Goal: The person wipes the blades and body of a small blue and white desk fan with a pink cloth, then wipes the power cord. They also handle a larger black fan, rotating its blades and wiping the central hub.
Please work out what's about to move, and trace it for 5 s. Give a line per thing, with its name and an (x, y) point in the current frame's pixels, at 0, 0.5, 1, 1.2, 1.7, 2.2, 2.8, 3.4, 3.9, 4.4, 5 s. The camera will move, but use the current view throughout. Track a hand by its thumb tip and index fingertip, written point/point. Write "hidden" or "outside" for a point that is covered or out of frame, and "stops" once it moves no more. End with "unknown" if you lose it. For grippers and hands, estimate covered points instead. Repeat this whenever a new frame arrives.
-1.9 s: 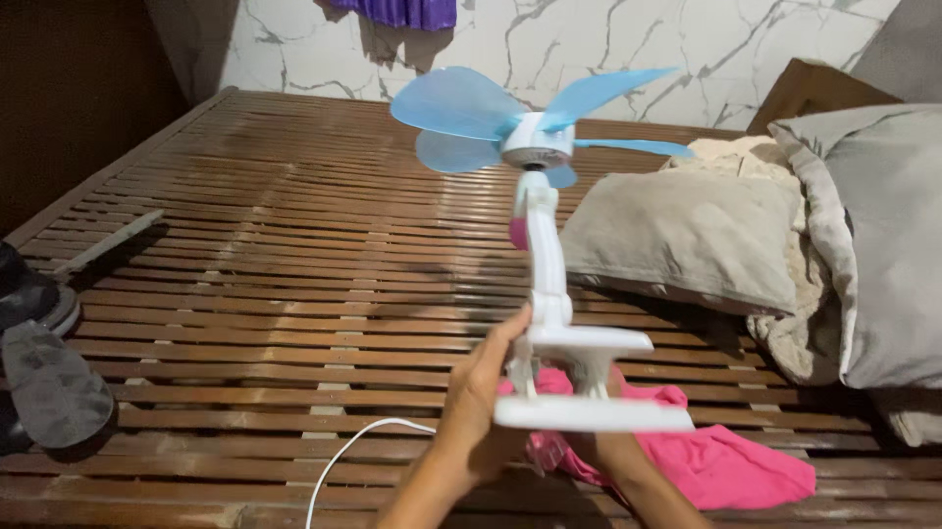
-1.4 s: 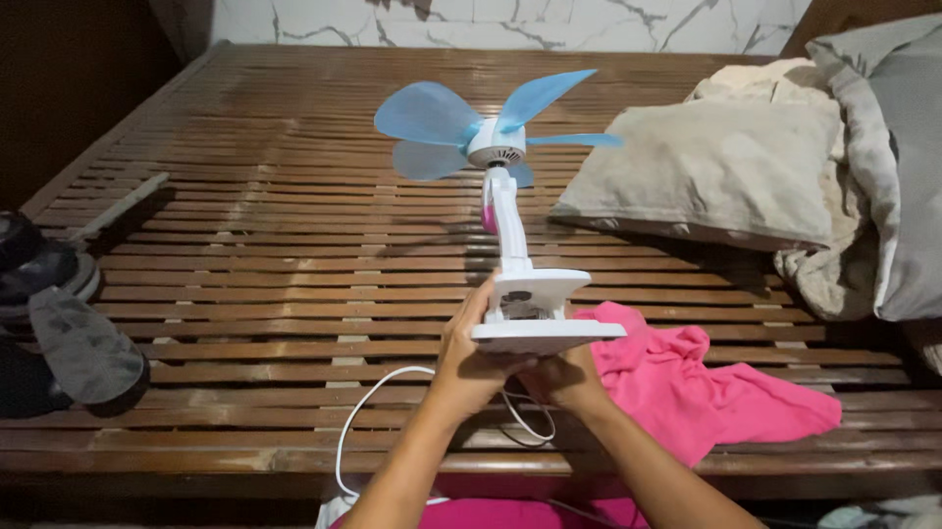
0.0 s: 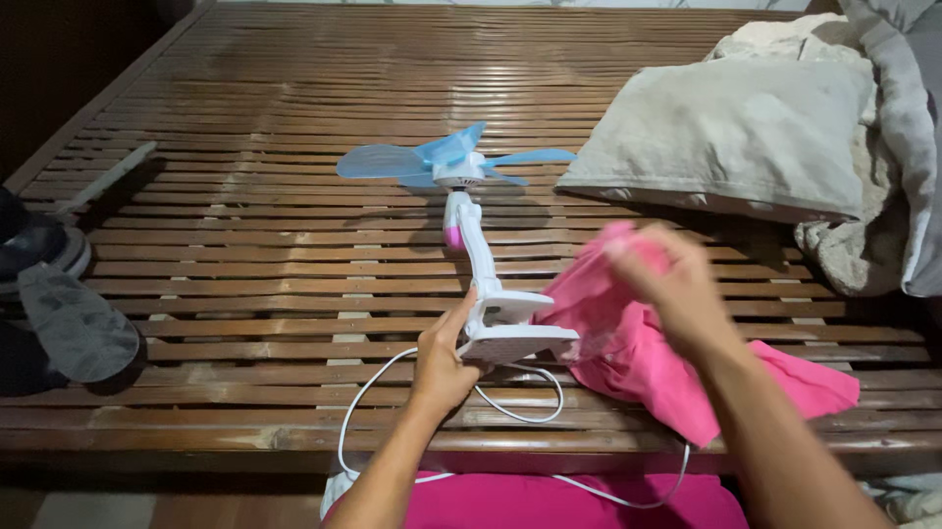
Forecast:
blue and white clip fan: (471, 235) (469, 232) (469, 236) (473, 234) (495, 230) (477, 228) (480, 231) (467, 228) (468, 226) (466, 228) (595, 109)
pink cloth: (662, 345) (662, 364) (667, 366) (668, 362) (661, 368) (661, 358) (673, 374) (617, 348) (616, 350) (631, 364) (631, 364)
left hand: (491, 362)/(477, 285) (484, 360)/(481, 285) (481, 362)/(479, 287) (486, 358)/(480, 286) (492, 365)/(494, 290) (475, 366)/(486, 289) (474, 369)/(489, 297) (481, 378)/(483, 316) (497, 372)/(481, 299) (503, 375)/(485, 299) (513, 364)/(539, 287)
right hand: (616, 256)/(612, 262) (562, 396)/(519, 325) (555, 348)/(537, 308) (554, 367)/(537, 334) (633, 356)/(607, 339) (551, 387)/(553, 348) (592, 359)/(599, 341) (486, 293)/(470, 275) (502, 296)/(479, 283) (520, 252)/(530, 234) (537, 171)/(549, 173)

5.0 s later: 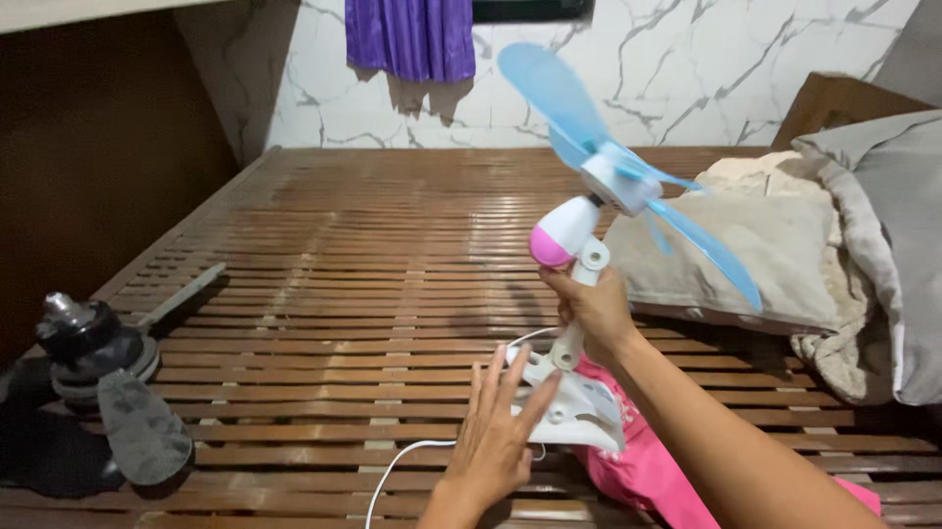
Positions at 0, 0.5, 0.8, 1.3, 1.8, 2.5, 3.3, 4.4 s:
blue and white clip fan: (592, 228) (628, 230) (623, 245) (594, 252) (560, 258) (546, 265) (554, 251) (554, 251)
pink cloth: (648, 463) (648, 463) (648, 463) (648, 463) (648, 463) (648, 463) (648, 463) (695, 454)
white power cord: (397, 460) (420, 449) (419, 445) (487, 413) (482, 409) (442, 399) (452, 361) (467, 424)
left hand: (531, 451)/(552, 375) (541, 441)/(534, 426) (510, 461)/(510, 443) (443, 443)/(448, 426) (444, 434)/(434, 420) (453, 356)/(455, 354) (344, 323)/(355, 322) (444, 367)/(467, 359)
right hand: (547, 276)/(557, 277) (567, 264)/(575, 258) (574, 278)/(583, 270) (550, 300)/(552, 290) (545, 284)/(527, 280) (544, 336)/(547, 325) (602, 390)/(588, 400) (614, 410)/(604, 391)

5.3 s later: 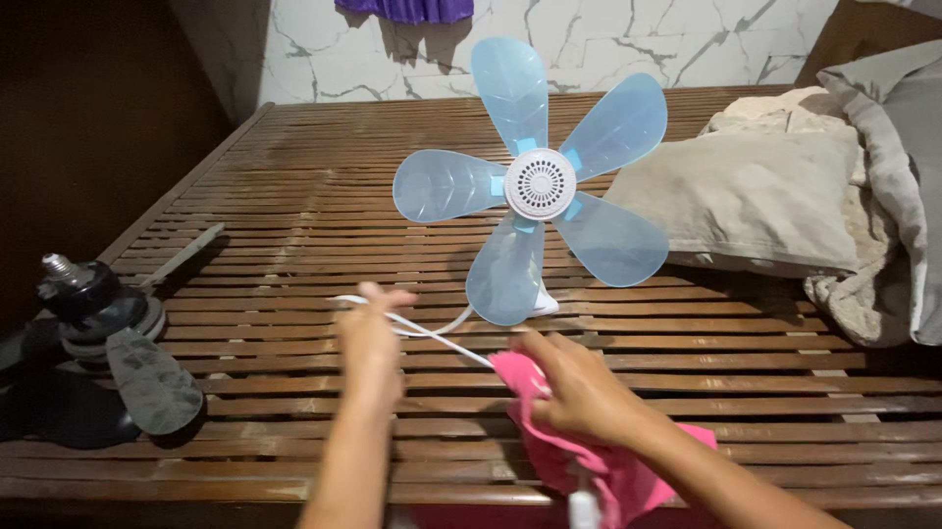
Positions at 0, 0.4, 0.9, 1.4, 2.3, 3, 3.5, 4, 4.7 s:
pink cloth: (589, 448) (614, 433) (590, 397) (571, 433) (542, 462) (658, 411) (637, 396) (582, 433) (499, 407)
white power cord: (427, 332) (394, 306) (405, 376) (372, 324) (382, 315) (387, 333) (432, 272) (397, 344) (405, 346)
left hand: (370, 280)/(411, 301) (440, 333)/(458, 338) (556, 371)/(557, 365) (420, 301)/(447, 299) (436, 347)/(446, 359) (266, 274)/(279, 281) (530, 349)/(525, 354) (536, 421)/(529, 426) outside/(561, 505)
right hand: (533, 404)/(515, 346) (558, 353)/(550, 310) (562, 295)/(550, 268) (548, 388)/(535, 323) (522, 500)/(487, 420) (626, 375)/(578, 342) (596, 358)/(564, 323) (528, 358)/(509, 337) (449, 338)/(454, 302)

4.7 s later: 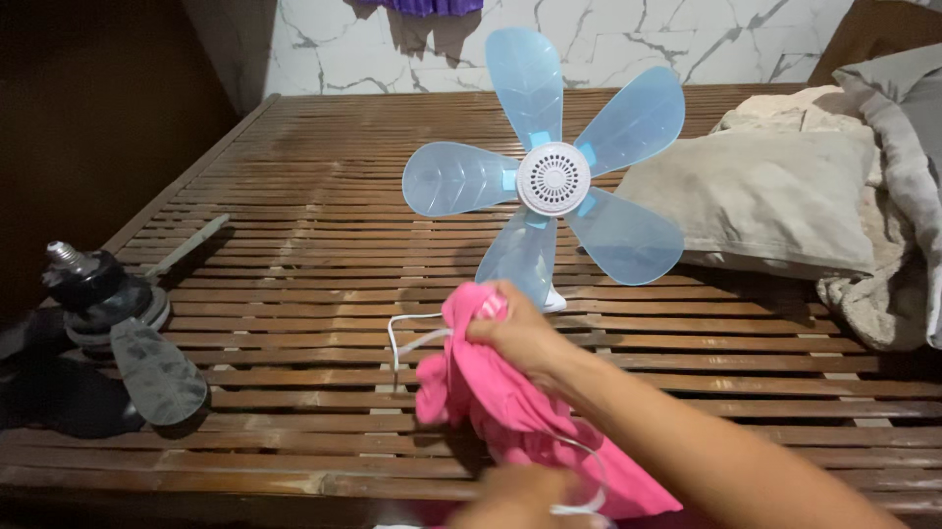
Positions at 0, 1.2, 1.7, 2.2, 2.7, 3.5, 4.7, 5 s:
pink cloth: (515, 404) (418, 412) (430, 377) (464, 376) (563, 377) (639, 336) stops
white power cord: (419, 341) (422, 307) (455, 368) (448, 366) (315, 206) (355, 262) (403, 250) (338, 269)
left hand: outside/(573, 504) (418, 374)/(415, 383) (431, 468)/(426, 462) (325, 445)/(332, 449) (265, 199)/(296, 198) (288, 161)/(303, 153) (359, 253)/(374, 265) (236, 242)/(258, 256)
right hand: (464, 334)/(469, 299) (422, 330)/(433, 312) (454, 306)/(453, 309) (515, 262)/(495, 264) (634, 280)/(629, 281) (422, 463)/(415, 408) (515, 321)/(530, 341) (549, 350)/(549, 356)

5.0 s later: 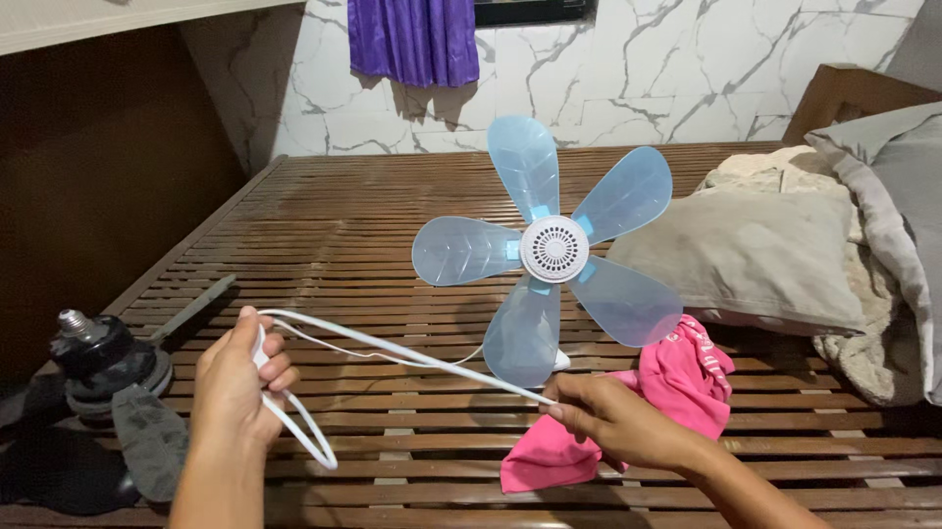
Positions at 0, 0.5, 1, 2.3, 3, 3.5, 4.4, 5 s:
blue and white clip fan: (551, 262) (551, 262) (551, 262) (551, 262) (551, 262) (551, 262) (551, 262) (584, 297)
white power cord: (346, 334) (438, 411) (405, 373) (444, 364) (396, 372) (405, 365) (423, 423) (481, 380)
left hand: (247, 309)/(268, 322) (439, 410)/(438, 405) (394, 371)/(394, 372) (473, 453)/(441, 347) (388, 354)/(374, 326) (377, 346)/(362, 294) (468, 376)/(477, 375) (453, 347)/(461, 345)
right hand: (555, 412)/(555, 417) (493, 421)/(485, 394) (444, 392)/(443, 396) (469, 351)/(462, 373) (444, 442)/(436, 415) (438, 445)/(432, 429) (429, 474)/(401, 442) (544, 395)/(537, 395)

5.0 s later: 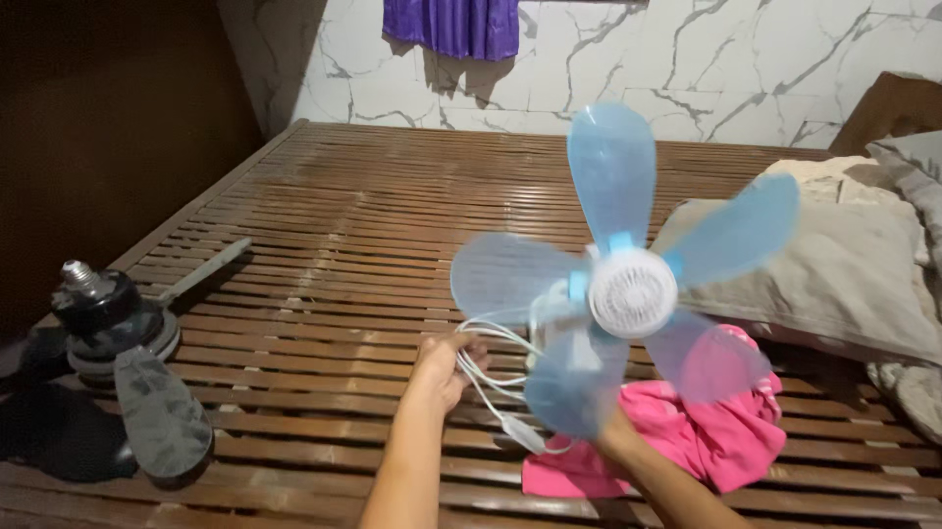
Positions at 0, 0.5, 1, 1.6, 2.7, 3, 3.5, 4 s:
blue and white clip fan: (618, 297) (625, 355) (674, 293) (656, 276) (544, 208) (478, 189) (448, 194) (437, 194)
white power cord: (497, 375) (496, 315) (502, 342) (528, 358) (493, 315) (452, 317) (429, 313) (417, 308)
left hand: (470, 337)/(478, 335) (467, 291)/(474, 283) (476, 266)/(487, 272) (518, 288)/(520, 291) (479, 265)/(486, 257) (426, 264)/(428, 262) (390, 266)/(394, 265) (374, 274)/(367, 260)
right hand: (563, 396)/(554, 394) (588, 338)/(582, 336) (621, 313)/(617, 309) (588, 285)/(590, 283) (515, 232)/(520, 224) (454, 210)/(461, 200) (420, 211)/(431, 200) (408, 223)/(418, 210)

